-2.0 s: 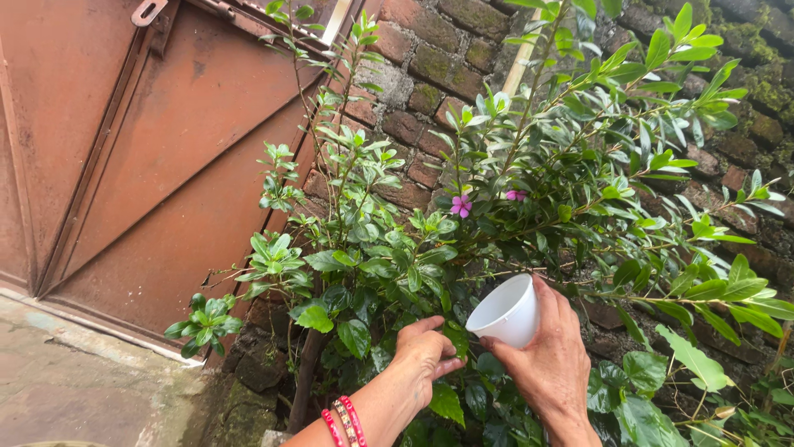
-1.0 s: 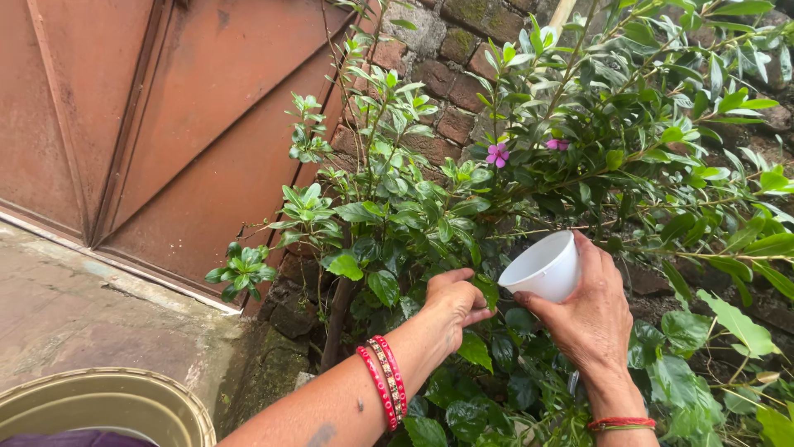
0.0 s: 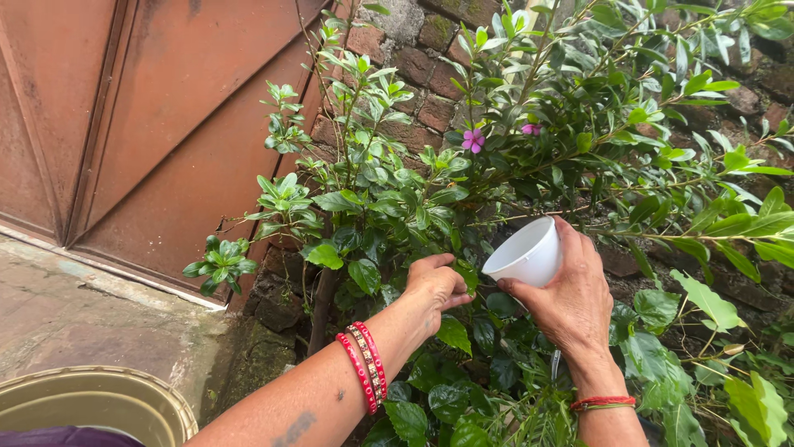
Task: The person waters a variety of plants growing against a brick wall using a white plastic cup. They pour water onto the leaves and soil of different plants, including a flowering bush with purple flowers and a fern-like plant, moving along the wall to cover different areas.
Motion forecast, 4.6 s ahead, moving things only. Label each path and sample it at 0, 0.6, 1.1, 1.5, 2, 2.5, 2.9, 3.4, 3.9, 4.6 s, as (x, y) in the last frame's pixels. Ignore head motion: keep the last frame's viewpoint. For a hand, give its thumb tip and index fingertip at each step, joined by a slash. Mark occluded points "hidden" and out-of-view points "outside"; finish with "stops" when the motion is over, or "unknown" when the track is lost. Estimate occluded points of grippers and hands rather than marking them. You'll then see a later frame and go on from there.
left hand: (460, 287)/(451, 257) (459, 291)/(451, 257) (465, 298)/(458, 263) (470, 301)/(462, 268) (466, 302)/(459, 271) stops

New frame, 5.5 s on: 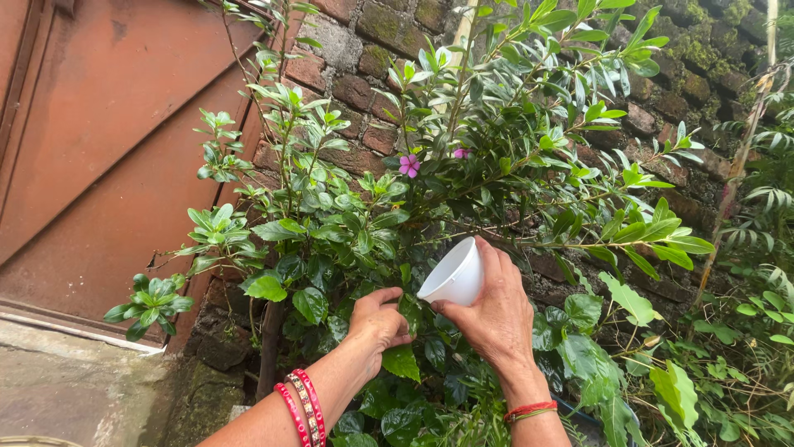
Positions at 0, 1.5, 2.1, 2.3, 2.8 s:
white plastic cup: (455, 273) (461, 286) (464, 291) stops
right hand: (437, 307)/(479, 237) (440, 313)/(494, 249) (441, 320)/(488, 253) (441, 323)/(486, 254) (445, 325)/(488, 257)

